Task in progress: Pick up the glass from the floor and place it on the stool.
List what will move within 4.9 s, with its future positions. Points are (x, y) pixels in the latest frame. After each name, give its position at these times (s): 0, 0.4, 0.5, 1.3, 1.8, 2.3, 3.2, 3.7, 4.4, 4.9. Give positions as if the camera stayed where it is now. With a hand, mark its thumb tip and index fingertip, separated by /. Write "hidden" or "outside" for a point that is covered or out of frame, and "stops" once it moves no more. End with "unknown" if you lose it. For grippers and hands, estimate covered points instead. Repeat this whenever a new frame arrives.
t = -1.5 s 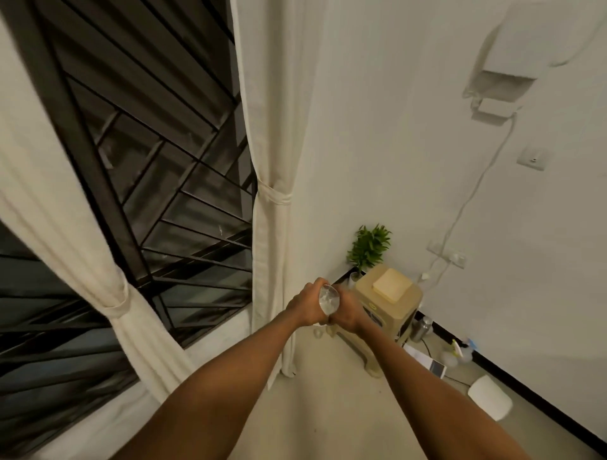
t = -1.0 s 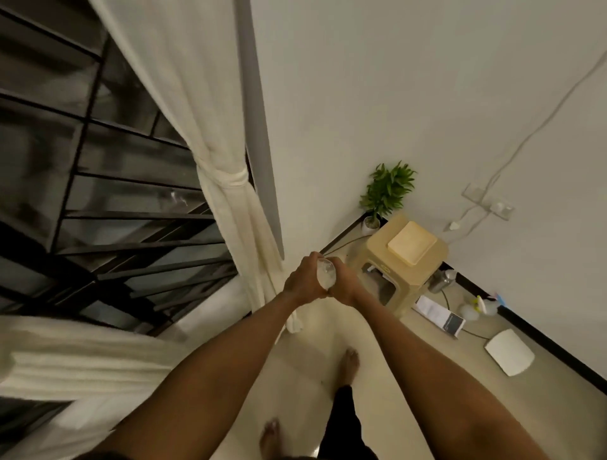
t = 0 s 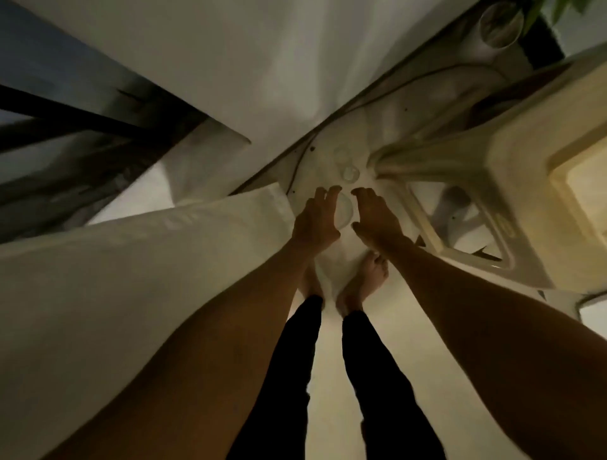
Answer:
wide clear drinking glass: (341, 211) (335, 201) (334, 200) (330, 200) (446, 106) hidden outside outside outside outside
small clear drinking glass: (347, 166) (347, 166) (347, 166) (356, 187) (500, 115) hidden outside outside outside hidden
left hand: (335, 232)/(334, 188) (330, 215)/(332, 187) (330, 215)/(330, 187) (330, 223)/(330, 186) (442, 185)/(467, 50) unknown
right hand: (359, 222)/(356, 193) (352, 206)/(354, 173) (351, 203)/(351, 170) (361, 198)/(359, 181) (517, 142)/(545, 87) unknown

